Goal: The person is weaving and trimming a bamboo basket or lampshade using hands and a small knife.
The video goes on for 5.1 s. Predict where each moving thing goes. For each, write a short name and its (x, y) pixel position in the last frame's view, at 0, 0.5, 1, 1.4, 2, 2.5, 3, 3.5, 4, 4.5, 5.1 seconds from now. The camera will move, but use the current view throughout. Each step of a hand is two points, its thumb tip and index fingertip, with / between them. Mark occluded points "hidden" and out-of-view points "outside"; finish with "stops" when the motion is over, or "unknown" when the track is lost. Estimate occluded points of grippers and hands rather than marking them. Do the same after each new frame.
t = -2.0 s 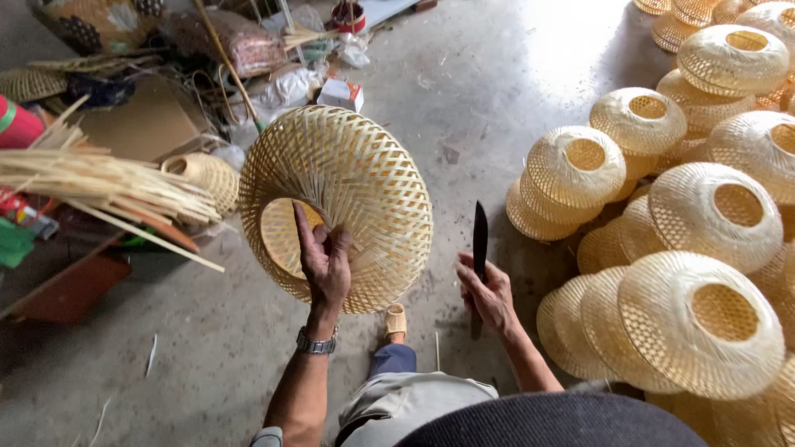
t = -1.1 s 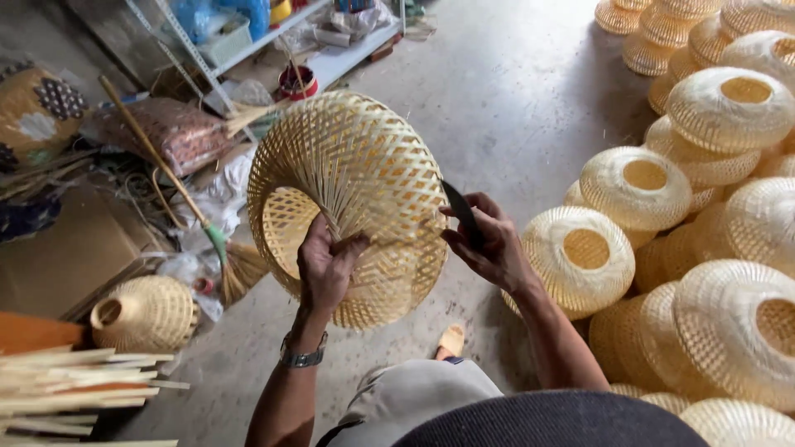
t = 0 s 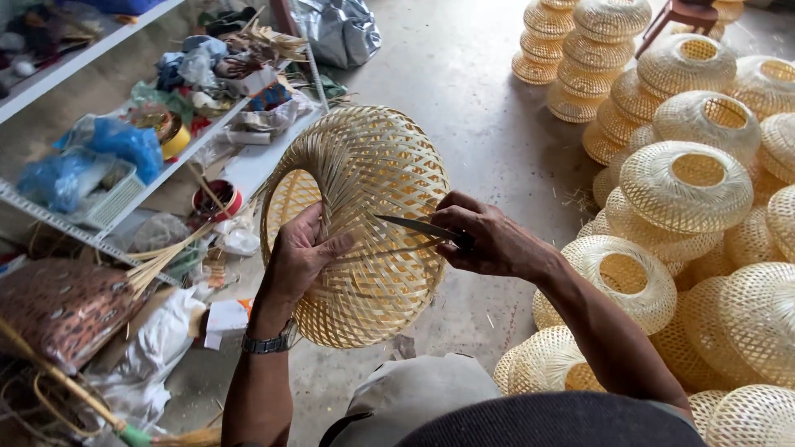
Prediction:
woven bamboo lampshade: (355, 225) (353, 128) (324, 86) (347, 61) (386, 36) (417, 8) outside outside outside outside outside
small dark-bladed knife: (445, 233) (464, 142) (415, 123) (425, 116) (445, 53) (478, 21) outside (548, 2) (532, 22) (557, 19) outside
left hand: (349, 236)/(353, 206) (347, 144)/(347, 118) (327, 123)/(324, 93) (344, 106)/(346, 81) (379, 51)/(380, 51) (413, 20)/(414, 22) outside (474, 2)/outside outside outside outside
right hand: (438, 251)/(428, 227) (434, 158)/(441, 141) (384, 135)/(396, 120) (395, 125)/(407, 110) (423, 60)/(435, 48) (456, 27)/(469, 21) (498, 4)/outside (528, 3)/outside (525, 12)/(523, 22) (552, 12)/(549, 16) outside

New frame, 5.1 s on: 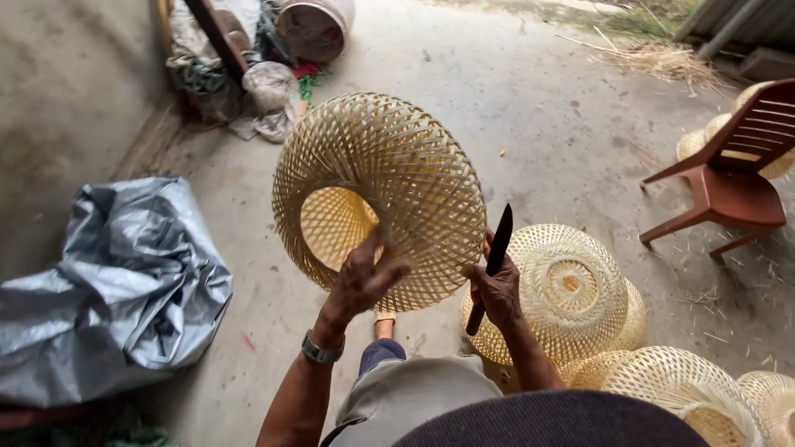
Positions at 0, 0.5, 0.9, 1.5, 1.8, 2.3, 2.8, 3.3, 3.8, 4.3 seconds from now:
woven bamboo lampshade: (379, 201) (413, 80) (463, 21) outside outside outside outside outside outside outside
small dark-bladed knife: (492, 267) (497, 161) (538, 70) outside outside outside outside outside outside outside
left hand: (410, 264)/(402, 238) (426, 86)/(410, 95) (473, 56)/(469, 58) outside outside outside outside outside outside outside
right hand: (469, 265)/(484, 231) (489, 149)/(500, 134) (528, 63)/(547, 47) outside outside outside outside outside outside outside

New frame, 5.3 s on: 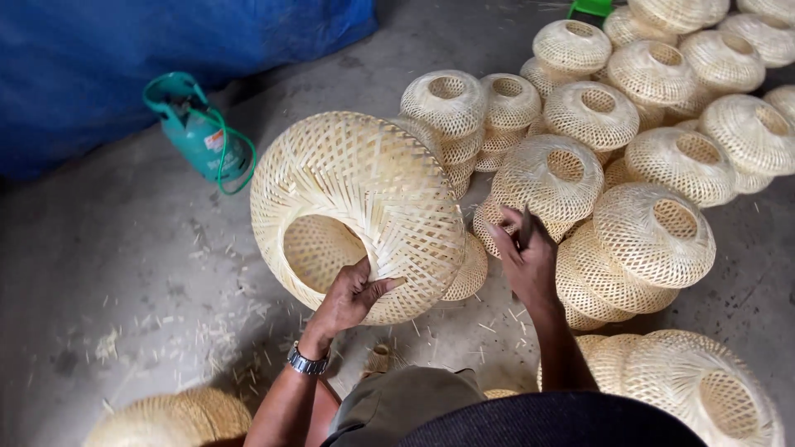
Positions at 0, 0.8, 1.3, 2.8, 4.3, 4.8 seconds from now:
woven bamboo lampshade: (358, 217) (433, 203) (486, 293) (341, 337) (405, 341) (383, 326)
small dark-bladed knife: (524, 236) (501, 336) (487, 398) (384, 434) outside outside
left hand: (395, 288)/(390, 271) (423, 260)/(436, 252) (443, 312)/(469, 302) (336, 342)/(345, 335) (401, 331)/(401, 330) (384, 319)/(385, 316)
right hand: (491, 230)/(499, 212) (511, 359)/(517, 362) (462, 375)/(518, 366) (369, 405)/(395, 400) (394, 437)/outside (385, 438)/(397, 435)

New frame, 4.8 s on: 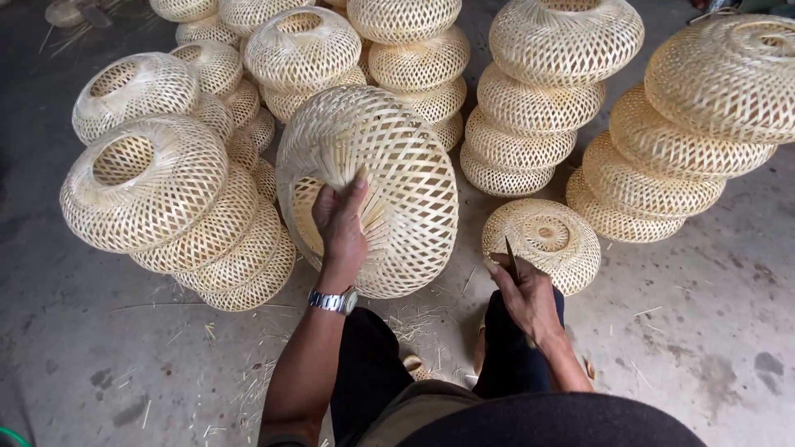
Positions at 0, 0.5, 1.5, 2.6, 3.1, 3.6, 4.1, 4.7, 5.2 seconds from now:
woven bamboo lampshade: (366, 191) (370, 198) (373, 197) (489, 160) (515, 146) (547, 199) (554, 193) (535, 191) (522, 192)
small dark-bladed knife: (515, 273) (479, 229) (492, 233) (595, 251) (653, 262) (661, 300) (659, 308) (663, 312) (610, 294)
left hand: (358, 181)/(355, 181) (356, 200)/(354, 190) (389, 215)/(385, 195) (519, 206)/(516, 179) (547, 200)/(542, 193) (547, 243)/(536, 245) (572, 246)/(576, 224) (544, 231)/(551, 208) (532, 220)/(545, 212)
right hand: (496, 268)/(496, 259) (442, 234)/(446, 210) (460, 249)/(452, 214) (563, 257)/(580, 225) (657, 241)/(643, 210) (613, 276)/(663, 237) (616, 279)/(652, 249) (620, 286)/(634, 278) (568, 275)/(581, 261)

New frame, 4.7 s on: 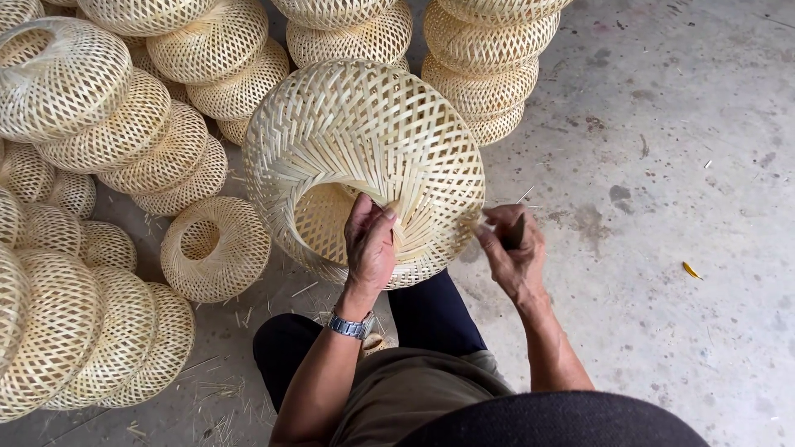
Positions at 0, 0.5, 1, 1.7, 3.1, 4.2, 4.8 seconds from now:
woven bamboo lampshade: (364, 174) (352, 179) (352, 183) (352, 185) (355, 184) (363, 190) (352, 198)
small dark-bladed knife: (518, 236) (471, 243) (467, 241) (468, 242) (473, 238) (479, 240) (446, 244)
left hand: (390, 212)/(387, 184) (374, 205)/(384, 191) (374, 207)/(381, 187) (383, 210)/(386, 193) (400, 218)/(396, 198) (395, 226)/(398, 209) (412, 240)/(413, 238)
right hand: (478, 228)/(486, 215) (430, 242)/(437, 222) (425, 242)/(436, 220) (426, 240)/(439, 215) (431, 241)/(443, 218) (447, 235)/(454, 226) (421, 237)/(427, 225)

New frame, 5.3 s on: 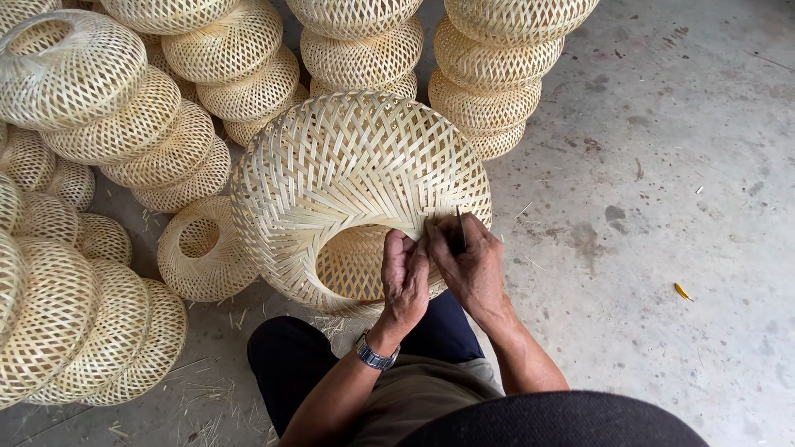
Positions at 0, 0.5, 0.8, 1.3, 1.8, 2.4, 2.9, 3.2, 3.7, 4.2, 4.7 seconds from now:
small dark-bladed knife: (462, 241) (478, 252) (496, 251) (485, 252) (456, 275) (475, 251) (478, 253) (482, 253) (495, 252) (486, 247) (478, 243)
left hand: (423, 248)/(421, 240) (423, 247)/(418, 227) (403, 235)/(412, 232) (405, 233)/(410, 218) (412, 234)/(412, 221) (408, 238)/(394, 205) (412, 241)/(404, 211) (418, 243)/(411, 216) (406, 240)/(399, 213) (413, 246)/(408, 217) (414, 246)/(414, 237)
right hand: (431, 233)/(442, 232) (443, 238)/(448, 229) (461, 234)/(469, 224) (446, 243)/(459, 226) (431, 273)/(427, 230) (443, 248)/(449, 229) (444, 248)/(452, 236) (455, 244)/(456, 230) (467, 242)/(469, 234) (450, 245)/(460, 236) (456, 239)/(468, 231)

